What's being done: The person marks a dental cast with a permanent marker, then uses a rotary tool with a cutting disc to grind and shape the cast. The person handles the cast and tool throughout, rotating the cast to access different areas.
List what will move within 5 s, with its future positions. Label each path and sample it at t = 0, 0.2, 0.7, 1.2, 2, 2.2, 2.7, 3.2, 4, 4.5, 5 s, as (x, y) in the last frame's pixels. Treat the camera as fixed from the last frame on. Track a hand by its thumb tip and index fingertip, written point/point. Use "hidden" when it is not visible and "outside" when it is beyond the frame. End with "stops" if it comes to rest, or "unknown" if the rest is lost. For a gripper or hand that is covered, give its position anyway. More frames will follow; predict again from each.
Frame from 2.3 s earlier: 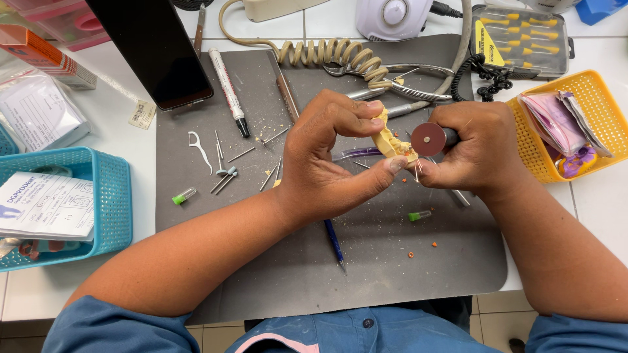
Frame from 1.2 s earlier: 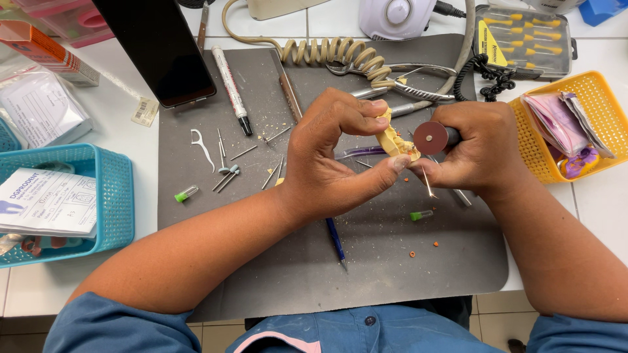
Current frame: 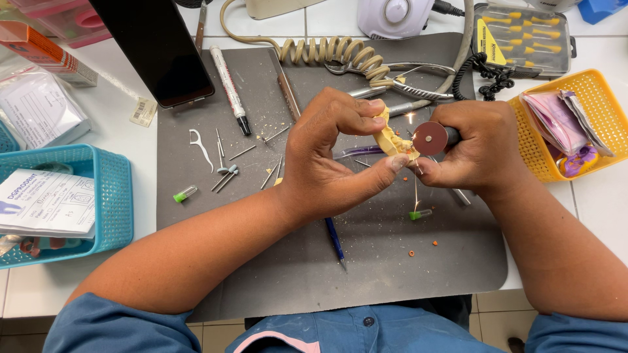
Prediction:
yellow dental cast: (391, 141) (391, 142) (391, 142) (390, 142) (389, 138) (392, 136) (395, 149) (396, 151) (390, 155) stops
rotary tool with red-brown cutting disc: (444, 137) (443, 138) (444, 138) (444, 137) (445, 134) (449, 137) (453, 149) (450, 147) stops
left hand: (398, 163)/(374, 132) (399, 163)/(376, 132) (399, 162)/(374, 132) (400, 163)/(376, 132) (393, 154)/(367, 127) (388, 148)/(370, 122) (390, 162)/(371, 133) (391, 164)/(370, 135) (397, 185)/(372, 149) stops
right hand: (402, 161)/(436, 143) (400, 162)/(438, 145) (401, 162)/(437, 143) (403, 161)/(437, 144) (404, 161)/(443, 143) (406, 166)/(443, 146) (409, 183)/(443, 152) (409, 186)/(442, 151) (406, 177)/(444, 153) stops

